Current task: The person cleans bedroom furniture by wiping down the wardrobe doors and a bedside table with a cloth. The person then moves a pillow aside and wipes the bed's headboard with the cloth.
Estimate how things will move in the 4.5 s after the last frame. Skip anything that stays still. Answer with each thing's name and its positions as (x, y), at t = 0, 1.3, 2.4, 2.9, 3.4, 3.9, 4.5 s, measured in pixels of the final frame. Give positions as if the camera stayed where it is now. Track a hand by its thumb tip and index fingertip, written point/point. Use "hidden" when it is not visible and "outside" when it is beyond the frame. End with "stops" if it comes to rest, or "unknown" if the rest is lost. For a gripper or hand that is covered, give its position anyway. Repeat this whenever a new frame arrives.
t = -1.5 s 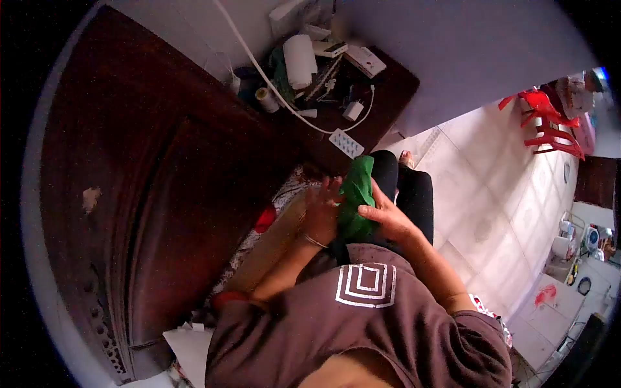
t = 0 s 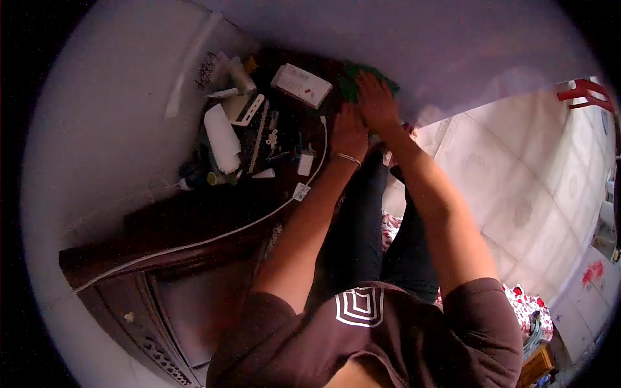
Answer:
green cleaning cloth: (361, 81) (343, 119) (302, 207) (291, 200) (293, 212) (278, 185) (306, 186)
pill blister pack: (302, 192) (302, 192) (261, 231) (220, 145) (233, 130) stops
left hand: (364, 124)/(357, 104) (335, 185)/(331, 167) (267, 236)/(257, 233) (229, 151)/(211, 143) (272, 221)/(263, 209) (282, 201)/(271, 189) (326, 187)/(326, 175)
right hand: (360, 97)/(360, 77) (338, 156)/(339, 135) (306, 226)/(301, 214) (305, 219)/(295, 208) (306, 223)/(300, 205) (279, 197)/(271, 186) (337, 198)/(326, 190)

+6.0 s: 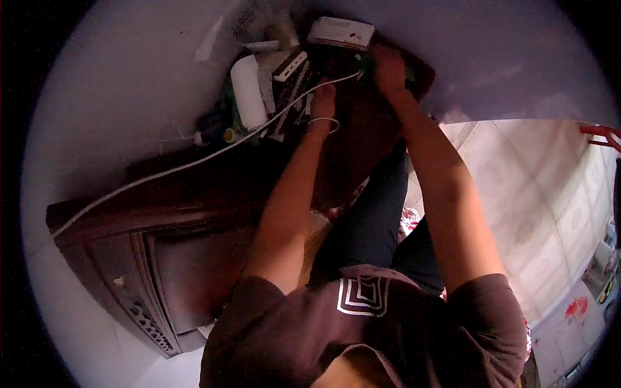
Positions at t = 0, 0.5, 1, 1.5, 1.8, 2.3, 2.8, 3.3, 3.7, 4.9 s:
green cleaning cloth: (374, 66) (353, 145) (344, 158) (322, 206) (351, 237) (346, 278) (312, 313) (368, 325) (347, 297) (326, 315)
white charger plug: (310, 103) (316, 106) (322, 109) stops
left hand: (334, 87)/(329, 80) (331, 89)/(337, 91) (321, 153)/(320, 148) (294, 195)/(293, 186) (316, 229)/(333, 216) (262, 260)/(263, 249) (202, 313)/(191, 299) (353, 310)/(377, 295) (326, 347)/(323, 325) (215, 303)/(208, 296)
right hand: (382, 60)/(375, 47) (343, 154)/(335, 142) (353, 169)/(343, 155) (326, 221)/(315, 208) (368, 256)/(349, 237) (367, 283)/(358, 257) (366, 303)/(326, 310) (409, 381)/(364, 320) (378, 317)/(375, 277) (441, 292)/(453, 254)

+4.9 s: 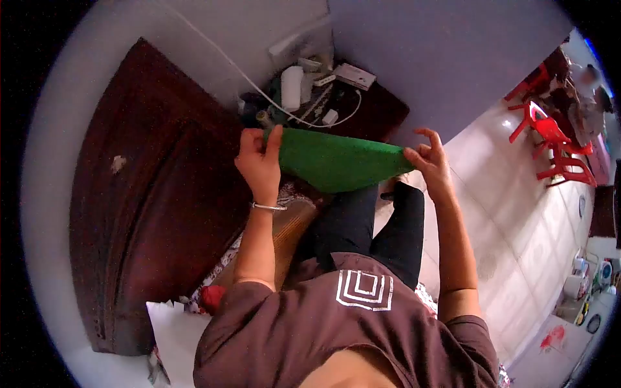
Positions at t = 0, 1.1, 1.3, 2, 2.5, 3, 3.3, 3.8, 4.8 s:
green cleaning cloth: (338, 160) (121, 150) (117, 152) (101, 217) (123, 144) (112, 176) (97, 237) (98, 240) (133, 121)
left hand: (275, 128)/(264, 133) (108, 107)/(98, 106) (91, 130)/(96, 132) (73, 204)/(72, 202) (106, 117)/(106, 120) (90, 156)/(90, 154) (80, 226)/(74, 222) (77, 220)/(72, 221) (138, 64)/(130, 61)
right hand: (403, 152)/(405, 136) (110, 103)/(103, 90) (89, 116)/(104, 103) (72, 203)/(77, 190) (107, 107)/(109, 98) (86, 143)/(89, 133) (74, 228)/(73, 221) (73, 232)/(75, 222) (135, 70)/(135, 63)

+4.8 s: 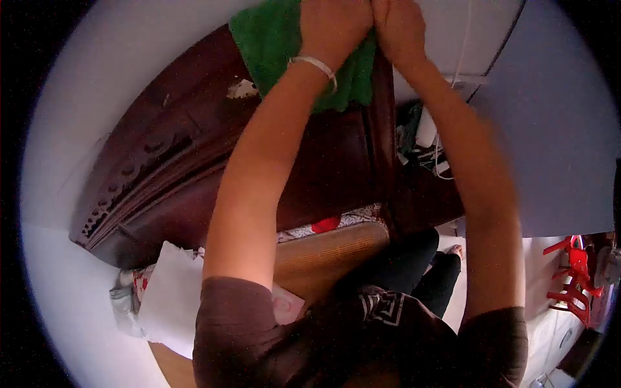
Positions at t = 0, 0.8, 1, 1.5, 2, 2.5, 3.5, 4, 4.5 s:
green cleaning cloth: (306, 48) (351, 118) (320, 61) (351, 191) (355, 165) (370, 195) (327, 163) (288, 207) (338, 209)
left hand: outside (372, 88)/(372, 61) (323, 16)/outside (368, 182)/(374, 165) (375, 157)/(385, 139) (393, 199)/(397, 188) (293, 159)/(288, 136) (272, 205)/(254, 195) (321, 211)/(321, 196)
right hand: outside (378, 106)/(384, 76) (356, 28)/outside (374, 187)/(380, 169) (376, 166)/(386, 146) (380, 200)/(395, 194) (304, 161)/(302, 139) (292, 215)/(275, 204) (358, 218)/(341, 208)

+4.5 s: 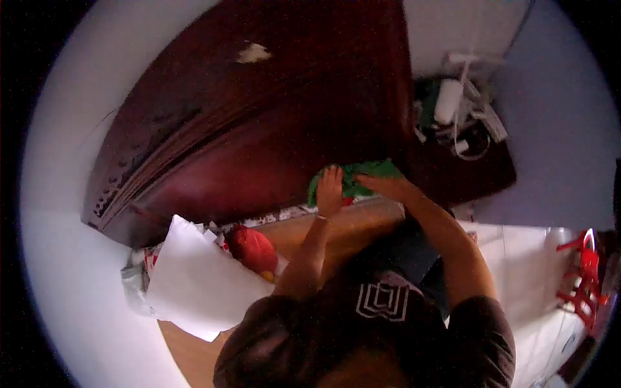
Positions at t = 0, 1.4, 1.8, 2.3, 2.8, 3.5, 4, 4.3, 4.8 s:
green cleaning cloth: (354, 180) (194, 143) (179, 152) (147, 176) (166, 163) (237, 112) outside (246, 22) (128, 129)
left hand: (337, 182)/(337, 167) (191, 147)/(178, 141) (172, 151)/(161, 144) (136, 181)/(131, 176) (157, 164)/(150, 160) (242, 113)/(225, 103) outside (232, 9)/(215, 1) (123, 131)/(110, 126)
right hand: (374, 189)/(357, 179) (201, 137)/(180, 130) (192, 146)/(171, 143) (146, 179)/(136, 179) (171, 163)/(158, 159) (259, 114)/(245, 107) outside outside (125, 129)/(115, 114)

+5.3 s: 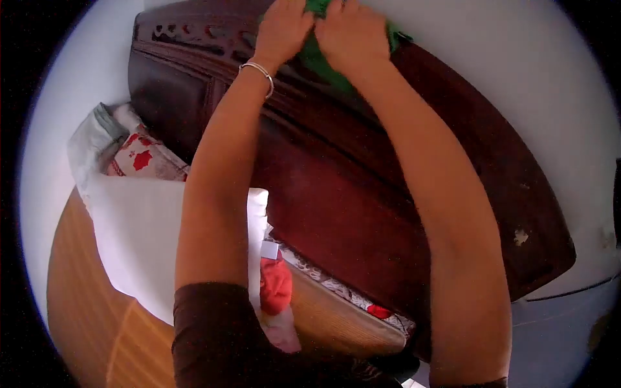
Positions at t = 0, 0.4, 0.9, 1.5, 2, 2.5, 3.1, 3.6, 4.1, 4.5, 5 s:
green cleaning cloth: (325, 44) (333, 35) (479, 153) (570, 249) (562, 263) (475, 298) (426, 256) (389, 298) (429, 292) (424, 319) (432, 306)
left hand: (314, 17)/outside (321, 28)/(320, 4) (467, 137)/(481, 107) (574, 250)/(581, 233) (553, 273)/(565, 265) (469, 315)/(468, 310) (405, 262)/(405, 250) (394, 296)/(394, 283) (420, 299)/(423, 283) (427, 333)/(436, 319) (434, 313)/(440, 300)
right hand: (326, 25)/(340, 16) (341, 35)/(350, 14) (493, 165)/(510, 135) (581, 260)/(589, 245) (552, 282)/(561, 273) (464, 315)/(481, 306) (448, 271)/(465, 251) (403, 309)/(403, 291) (455, 299)/(465, 288) (435, 334)/(449, 324) (454, 320)/(458, 315)

